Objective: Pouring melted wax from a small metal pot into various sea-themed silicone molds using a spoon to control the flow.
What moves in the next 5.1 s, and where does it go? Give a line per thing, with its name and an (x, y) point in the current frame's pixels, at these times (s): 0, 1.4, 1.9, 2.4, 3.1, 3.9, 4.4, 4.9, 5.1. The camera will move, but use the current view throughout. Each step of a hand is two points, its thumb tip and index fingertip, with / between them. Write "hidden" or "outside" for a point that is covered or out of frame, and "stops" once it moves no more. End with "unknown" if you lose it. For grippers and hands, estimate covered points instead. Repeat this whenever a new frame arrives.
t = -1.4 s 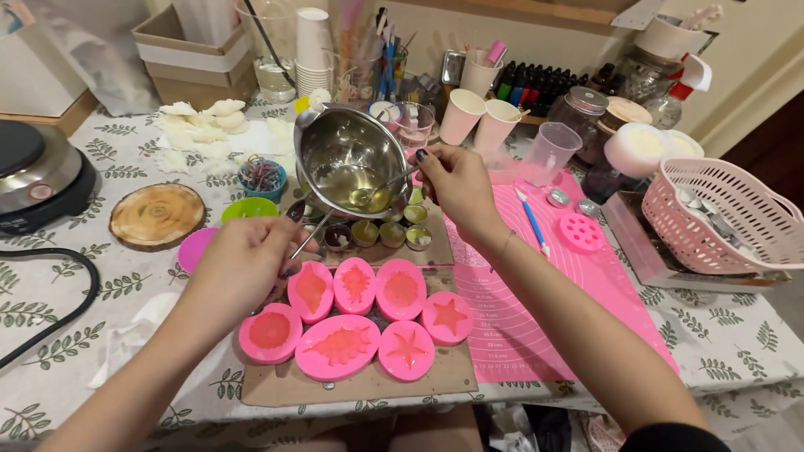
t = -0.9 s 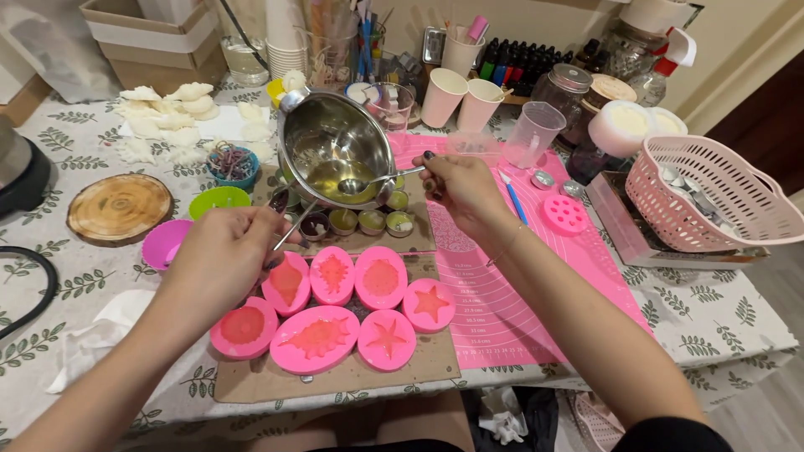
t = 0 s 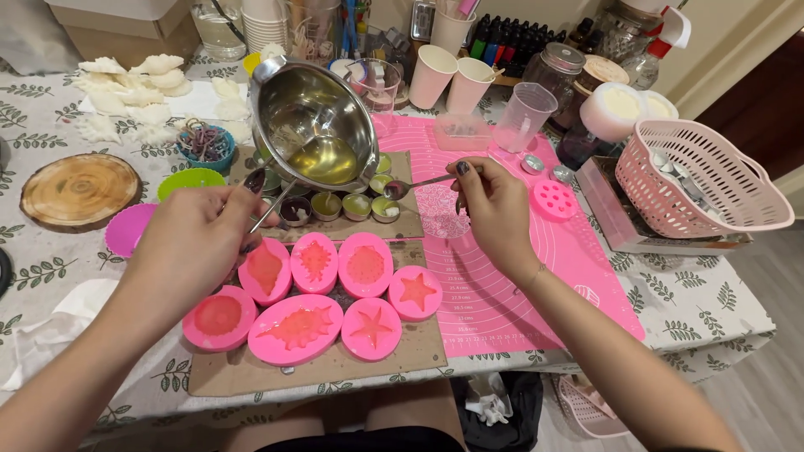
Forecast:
small steel melting pot: (314, 128) (331, 134) (335, 133) (335, 137) (335, 136) (334, 134) (328, 134) (324, 136) (309, 133)
small metal spoon: (425, 182) (426, 181) (420, 157) (395, 172) (422, 179) (415, 170) (425, 185) (404, 150) (373, 159)
left hand: (255, 186)/(263, 221) (267, 195)/(277, 219) (270, 191)/(278, 219) (269, 197)/(275, 222) (271, 196)/(279, 223) (268, 197)/(277, 222) (261, 196)/(270, 219) (251, 200)/(263, 225) (236, 197)/(248, 228)
right hand: (463, 167)/(450, 172) (471, 158)/(455, 169) (469, 139)/(452, 146) (440, 156)/(426, 162) (470, 161)/(453, 168) (465, 157)/(450, 162) (471, 171)/(455, 175) (459, 134)/(442, 141) (407, 139)/(391, 149)

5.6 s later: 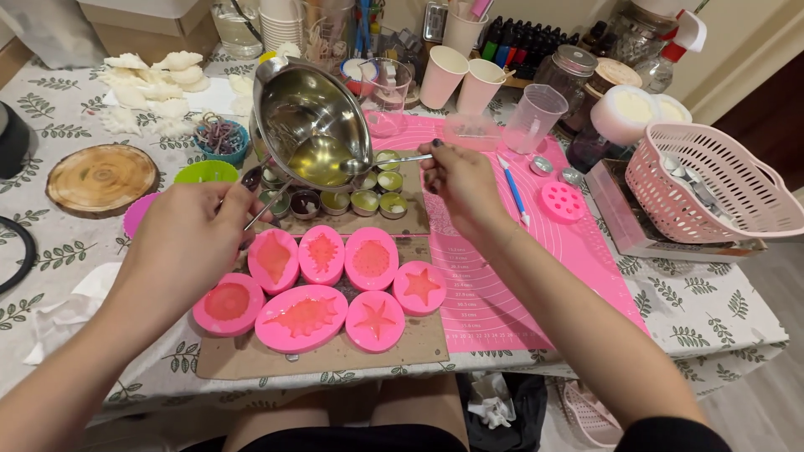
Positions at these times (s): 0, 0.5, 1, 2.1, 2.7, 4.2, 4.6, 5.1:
small steel melting pot: (312, 124) (304, 126) (308, 128) (304, 128) (281, 128) (265, 127) (237, 126) (236, 123)
small metal spoon: (388, 161) (407, 176) (393, 149) (406, 153) (351, 166) (329, 162) (345, 162) (339, 159)
left hand: (244, 192)/(253, 212) (238, 191)/(247, 211) (241, 194)/(250, 220) (235, 194)/(243, 216) (216, 195)/(224, 219) (198, 197)/(212, 220) (172, 199)/(189, 221) (173, 199)/(190, 220)
right hand: (437, 148)/(423, 151) (451, 159)/(435, 167) (437, 131)/(419, 139) (452, 141)/(436, 147) (394, 148)/(381, 153) (367, 137)/(353, 146) (390, 142)/(376, 149) (380, 141)/(368, 146)

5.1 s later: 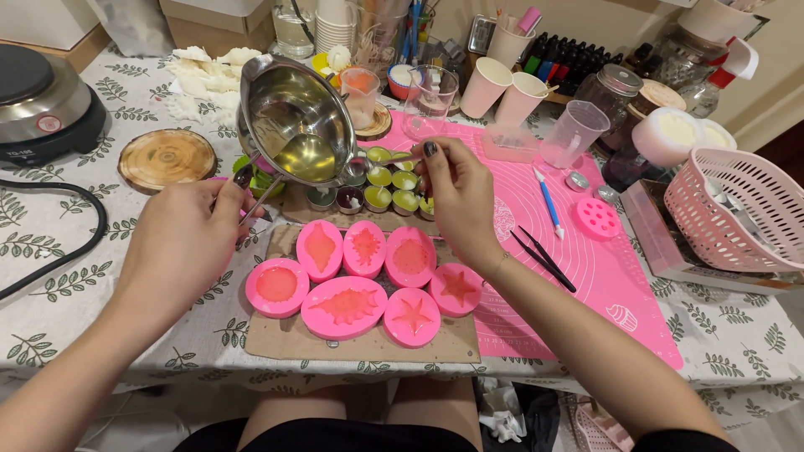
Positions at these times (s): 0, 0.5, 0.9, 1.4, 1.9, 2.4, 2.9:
small metal spoon: (387, 162) (362, 161) (390, 170) (375, 150) (375, 164) (387, 177) (395, 163)
right hand: (429, 148)/(415, 153) (405, 145)/(393, 151) (438, 152)/(423, 159) (416, 138)/(400, 142) (421, 149)/(408, 155) (429, 161)/(413, 167) (446, 154)/(432, 159)

